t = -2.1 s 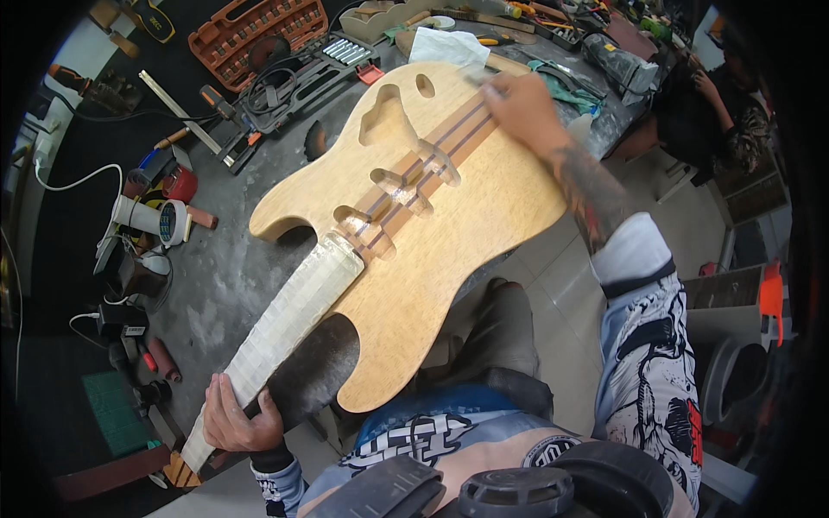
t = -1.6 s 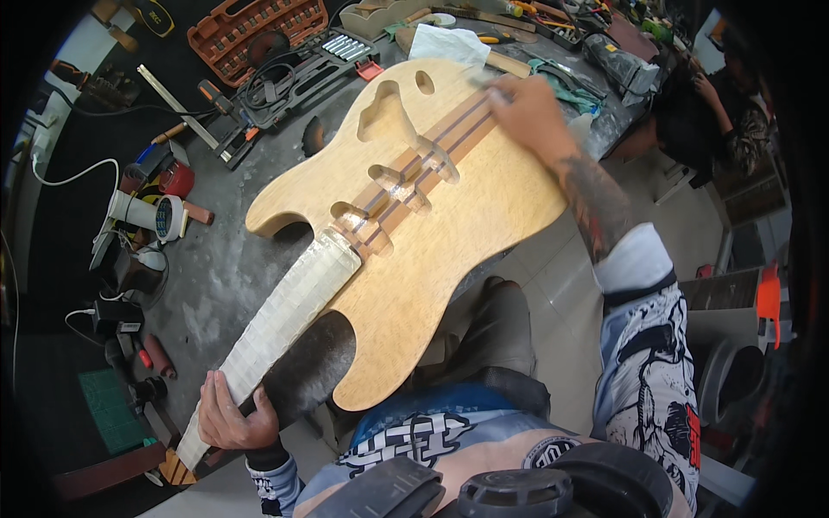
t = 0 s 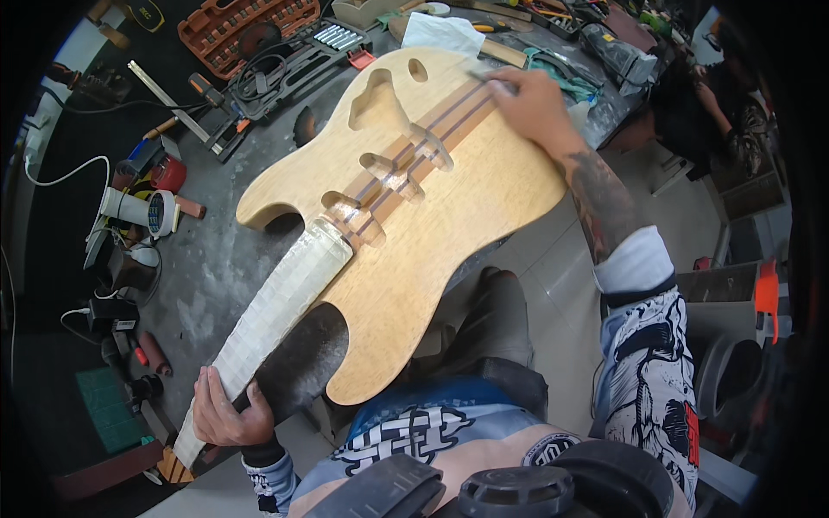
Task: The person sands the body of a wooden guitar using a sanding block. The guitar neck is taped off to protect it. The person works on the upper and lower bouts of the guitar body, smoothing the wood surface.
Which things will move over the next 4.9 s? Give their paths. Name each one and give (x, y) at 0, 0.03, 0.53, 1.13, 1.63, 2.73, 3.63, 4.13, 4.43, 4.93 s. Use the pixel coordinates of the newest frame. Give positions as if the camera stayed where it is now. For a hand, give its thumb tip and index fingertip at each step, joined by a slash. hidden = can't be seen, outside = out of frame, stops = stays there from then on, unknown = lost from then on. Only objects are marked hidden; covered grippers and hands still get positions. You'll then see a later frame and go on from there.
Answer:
flat sanding block: (487, 75) (495, 75) (500, 74) (487, 89) (483, 63) (504, 101) (566, 243) (499, 284) (472, 289) (478, 294)
left hand: (251, 380)/(206, 368) (252, 380)/(206, 368) (252, 379)/(207, 367) (253, 378)/(208, 365) (256, 375)/(211, 362) (250, 370)/(208, 359) (246, 357)/(209, 352) (246, 360)/(208, 353) (241, 366)/(207, 359) (245, 367)/(205, 361)
right hand: (492, 86)/(488, 77) (492, 86)/(488, 78) (503, 87)/(499, 84) (492, 99)/(488, 87) (482, 67)/(480, 58) (497, 115)/(495, 106) (575, 258)/(570, 239) (510, 282)/(503, 280) (477, 277)/(468, 275) (478, 280)/(467, 277)

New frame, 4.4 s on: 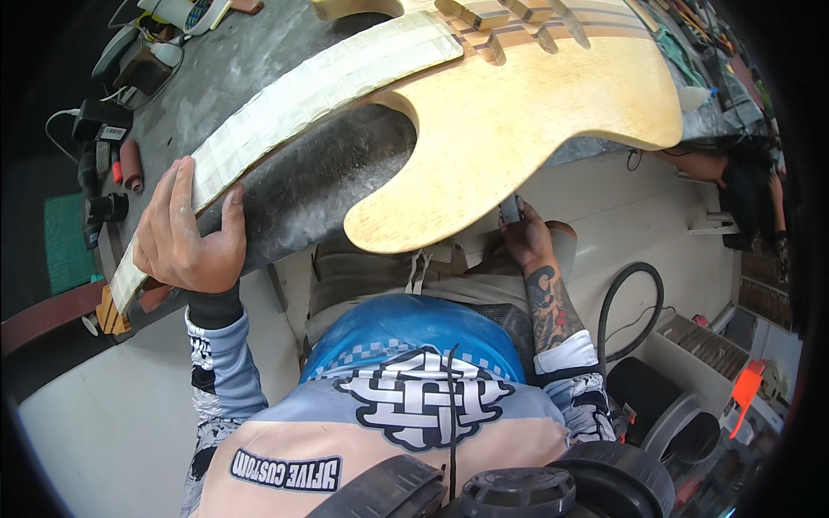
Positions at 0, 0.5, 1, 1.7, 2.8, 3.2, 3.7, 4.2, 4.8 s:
left hand: (229, 179)/(187, 157) (232, 181)/(184, 159) (237, 185)/(186, 161) (234, 186)/(186, 164) (234, 182)/(187, 156) (238, 181)/(192, 155) (240, 178)/(193, 152) (446, 285)/(430, 187) (452, 274)/(446, 172)

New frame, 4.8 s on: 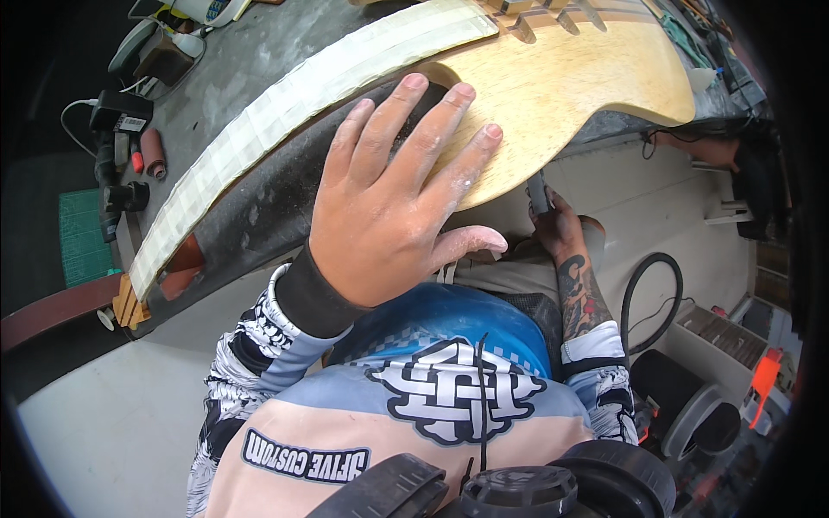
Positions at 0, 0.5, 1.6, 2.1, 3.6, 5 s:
flat sanding block: (538, 193) (559, 196) (530, 192) (532, 192) (658, 87) (608, 85)
left hand: (495, 245)/(487, 143) (424, 290)/(391, 199) (475, 284)/(509, 188) (508, 260)/(570, 158) (465, 256)/(501, 212) (459, 231)/(496, 220)
right hand: (550, 189)/(539, 183) (571, 192)/(560, 185) (544, 192)/(533, 186) (546, 193)/(534, 187) (667, 118)/(669, 98) (614, 117)/(616, 96)

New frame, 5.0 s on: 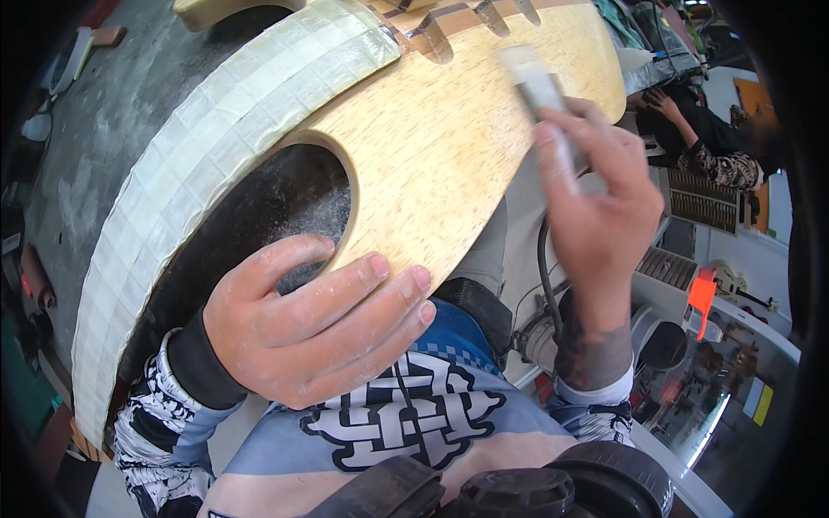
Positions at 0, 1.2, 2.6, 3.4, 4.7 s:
wooden guitar with taped neck: (425, 71) (430, 69) (441, 54) (419, 57) (437, 67)
flat sanding block: (538, 91) (573, 85) (570, 23) (576, 45) (576, 83)
left hand: (375, 316)/(415, 304) (370, 315)/(413, 303) (383, 307)/(424, 289) (374, 307)/(418, 289) (357, 299)/(404, 287)
right hand: (545, 136)/(551, 111) (572, 117)/(579, 96) (581, 43)/(590, 18) outside (563, 133)/(578, 86)

